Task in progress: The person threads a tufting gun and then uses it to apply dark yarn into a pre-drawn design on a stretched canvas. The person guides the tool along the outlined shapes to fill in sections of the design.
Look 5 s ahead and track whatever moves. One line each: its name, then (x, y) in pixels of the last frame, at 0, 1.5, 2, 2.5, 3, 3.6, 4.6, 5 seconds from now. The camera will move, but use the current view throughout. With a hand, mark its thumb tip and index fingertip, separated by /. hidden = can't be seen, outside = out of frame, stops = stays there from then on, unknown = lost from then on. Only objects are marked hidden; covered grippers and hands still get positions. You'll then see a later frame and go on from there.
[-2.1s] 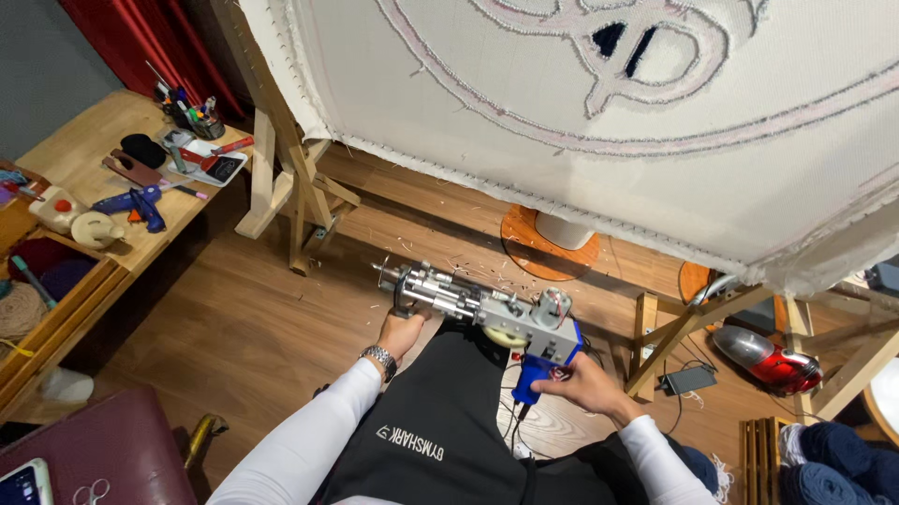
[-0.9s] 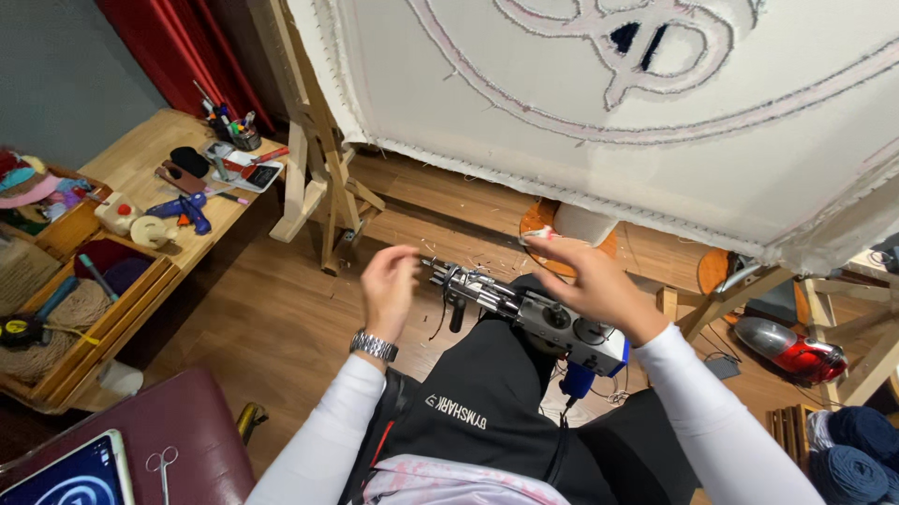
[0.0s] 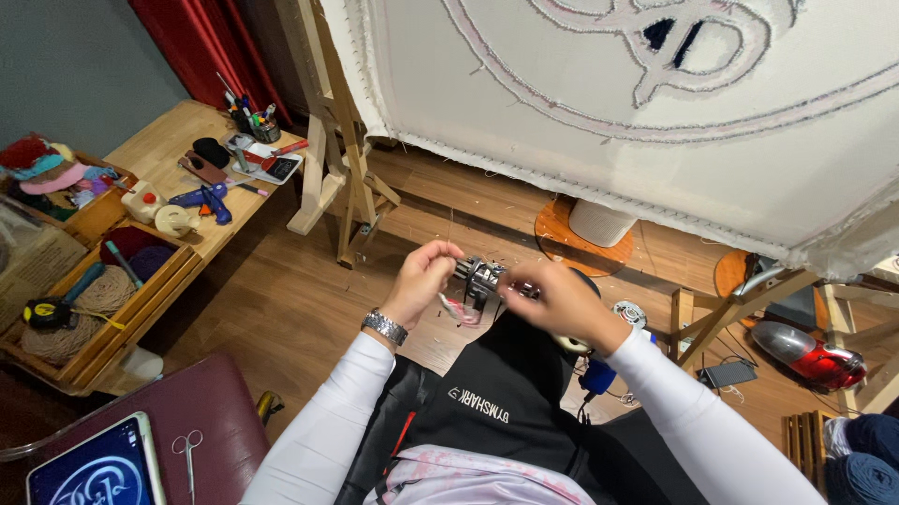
wire needle threader with pink and white tassel: (458, 309) hidden hidden hidden hidden hidden (410, 308) (408, 300)
strand of dark navy yarn: hidden (571, 278) (554, 254) (634, 271) (470, 267) (492, 249) (480, 250) (471, 251)
left hand: (452, 264)/(461, 253) (471, 295)/(466, 273) (464, 270)/(465, 265) (461, 274)/(467, 272) (463, 272)/(462, 263) (439, 276)/(444, 276) (442, 277)/(447, 262) (440, 269)/(449, 260)
right hand: (501, 301)/(497, 293) (575, 274)/(574, 278) (602, 252)/(602, 245) (651, 262)/(645, 242) (460, 276)/(458, 268) (493, 222)/(495, 213) (488, 239)/(479, 236) (475, 248)/(471, 249)

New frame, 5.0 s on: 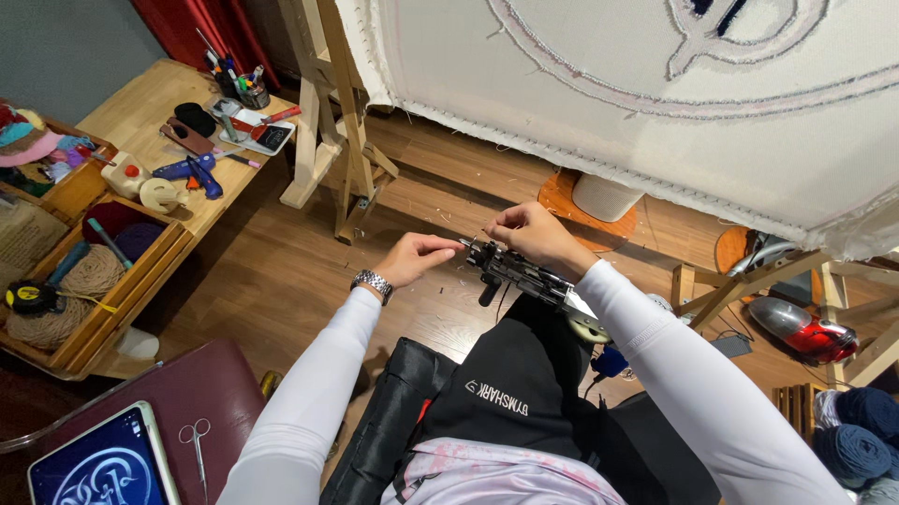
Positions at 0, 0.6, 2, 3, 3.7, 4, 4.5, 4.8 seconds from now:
wire needle threader with pink and white tassel: (420, 287) (418, 275) (442, 283) (438, 284) hidden hidden hidden hidden
strand of dark navy yarn: (489, 236) (479, 242) (481, 231) (479, 233) (478, 233) (471, 242) (470, 247) (464, 249)
left hand: (454, 254)/(462, 244) (458, 255)/(465, 245) (478, 241)/(483, 224) (482, 245)/(478, 231) (466, 236)/(462, 235) (459, 270)/(452, 250) (460, 257)/(461, 250) (434, 267)/(436, 264)
right hand: (493, 233)/(488, 233) (477, 243)/(479, 244) (483, 234)/(477, 233) (482, 236)/(477, 225) (479, 240)/(476, 231) (478, 242)/(474, 238) stops

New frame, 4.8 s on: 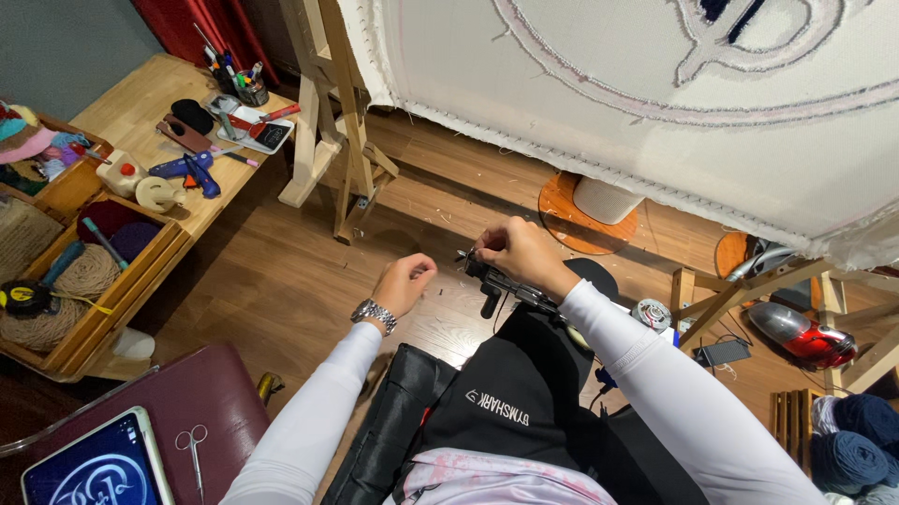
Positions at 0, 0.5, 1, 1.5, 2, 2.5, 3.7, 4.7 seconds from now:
silver and blue tufting gun: (555, 307) (555, 307) (555, 307) (555, 307) (551, 313) (519, 325) (599, 211) (812, 229)
wire needle threader with pink and white tassel: hidden (360, 313) (451, 232) (511, 224) (683, 212) (706, 184) (734, 185) hidden
strand of dark navy yarn: (465, 257) (457, 266) (455, 265) (455, 265) (444, 267) (413, 289) (485, 172) (704, 118)
left hand: (434, 275)/(436, 272) (378, 280)/(377, 276) (466, 205)/(466, 198) (457, 215)/(470, 213) (490, 315)/(485, 288) (462, 313)/(458, 324) (520, 222)/(519, 227) (703, 238)/(701, 238)
right hand: (474, 256)/(473, 252) (476, 255)/(474, 253) (482, 201)/(485, 187) (562, 155)/(561, 153) (764, 173)/(756, 173) (792, 162)/(784, 160) (664, 262)/(659, 232) (860, 296)/(856, 309)

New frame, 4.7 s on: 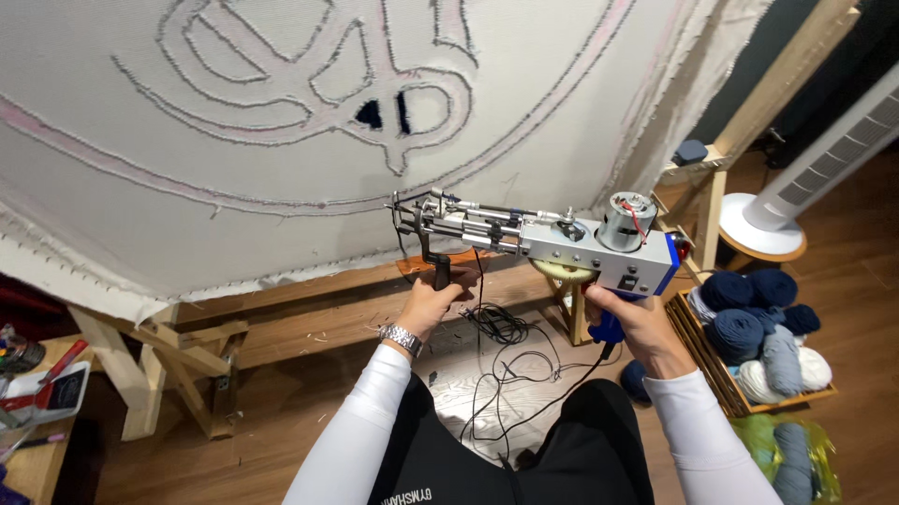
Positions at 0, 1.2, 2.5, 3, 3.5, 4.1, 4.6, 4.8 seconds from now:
silver and blue tufting gun: (541, 240) (615, 241) (594, 225) (593, 224) (587, 223) (572, 219) (551, 215) (542, 211)
strand of dark navy yarn: (410, 199) (479, 178) (478, 166) (474, 165) (469, 167) (454, 168) (440, 161) (435, 156)
left hand: (475, 289)/(476, 288) (546, 271)/(546, 267) (523, 261)/(523, 256) (523, 249)/(526, 251) (527, 246)/(524, 249) (510, 249)/(508, 259) (495, 243)/(490, 227) (489, 241)/(486, 229)
right hand: (587, 289)/(592, 300) (669, 306)/(664, 294) (648, 280)/(650, 275) (647, 278)/(648, 269) (644, 274)/(646, 269) (637, 256)/(633, 274) (630, 246)/(613, 273) (583, 275)/(589, 283)

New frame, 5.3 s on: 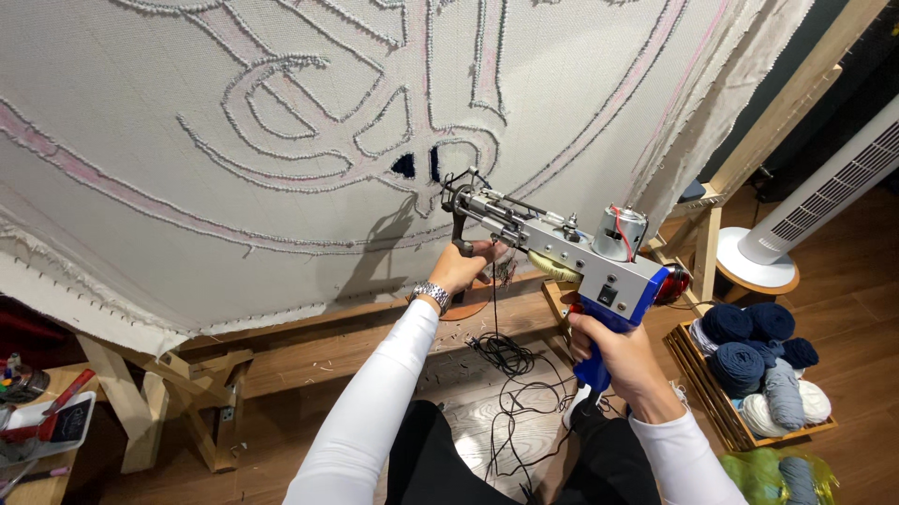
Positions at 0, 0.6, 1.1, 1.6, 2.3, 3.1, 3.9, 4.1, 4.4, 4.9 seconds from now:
silver and blue tufting gun: (548, 241) (538, 232) (540, 232) (524, 219) (513, 204) (512, 194) (523, 185) (524, 185) (538, 198) (567, 210)
strand of dark navy yarn: (461, 175) (456, 167) (456, 166) (446, 153) (498, 239) (502, 229) (476, 243) (472, 242) (471, 258) (472, 137)
left hand: (504, 248)/(487, 244) (497, 238)/(487, 234) (496, 237)/(485, 233) (485, 223)/(475, 217) (483, 210)/(470, 202) (482, 200)/(466, 192) (482, 190)/(469, 179) (484, 195)/(474, 183) (489, 202)/(471, 211) (511, 208)/(508, 211)
right hand: (565, 316)/(580, 332) (554, 303)/(562, 312) (555, 302)/(566, 315) (536, 286)/(545, 293) (528, 262)/(530, 271) (531, 257)/(528, 256) (536, 249)/(537, 252) (542, 254)/(546, 260) (558, 262)/(563, 272) (589, 280)/(601, 294)

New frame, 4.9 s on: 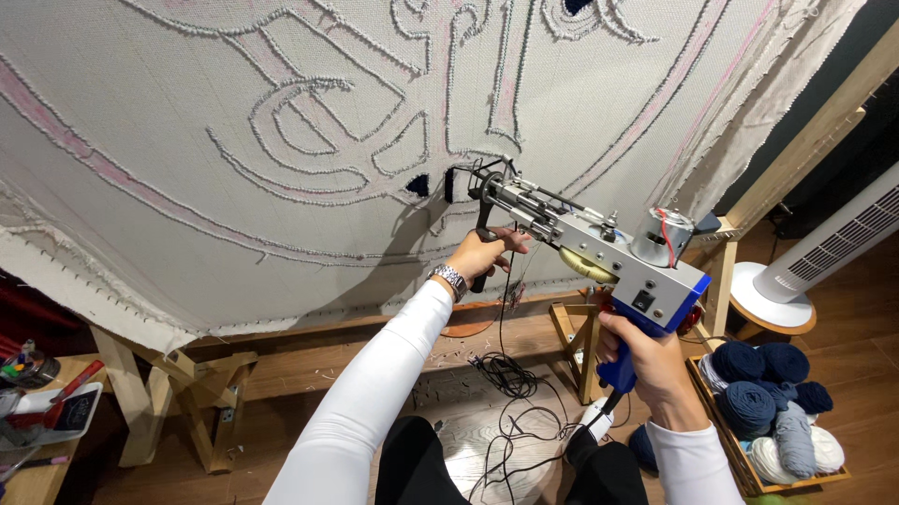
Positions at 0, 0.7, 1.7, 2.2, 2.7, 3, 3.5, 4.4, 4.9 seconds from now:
silver and blue tufting gun: (579, 241) (593, 251) (573, 263) (562, 259) (575, 276) (606, 300) (612, 303) (620, 296) (586, 295)
strand of dark navy yarn: (489, 164) (496, 175) (482, 197) (475, 194) (479, 206) (516, 226) (538, 234) (514, 225) (488, 224)
left hand: (524, 235)/(521, 237) (533, 266)/(524, 269) (512, 271)/(504, 264) (510, 266)/(504, 260) (519, 273)/(509, 264) (519, 289)/(514, 279) (534, 281)/(523, 275) (541, 286)/(537, 277) (516, 292)/(513, 283)
right hand: (597, 314)/(608, 328) (614, 322)/(627, 345) (583, 331)/(596, 344) (574, 326)/(585, 335) (590, 341)/(606, 355) (603, 359)/(600, 352) (609, 364)/(603, 349) (634, 354)/(644, 368) (605, 346)/(612, 358)

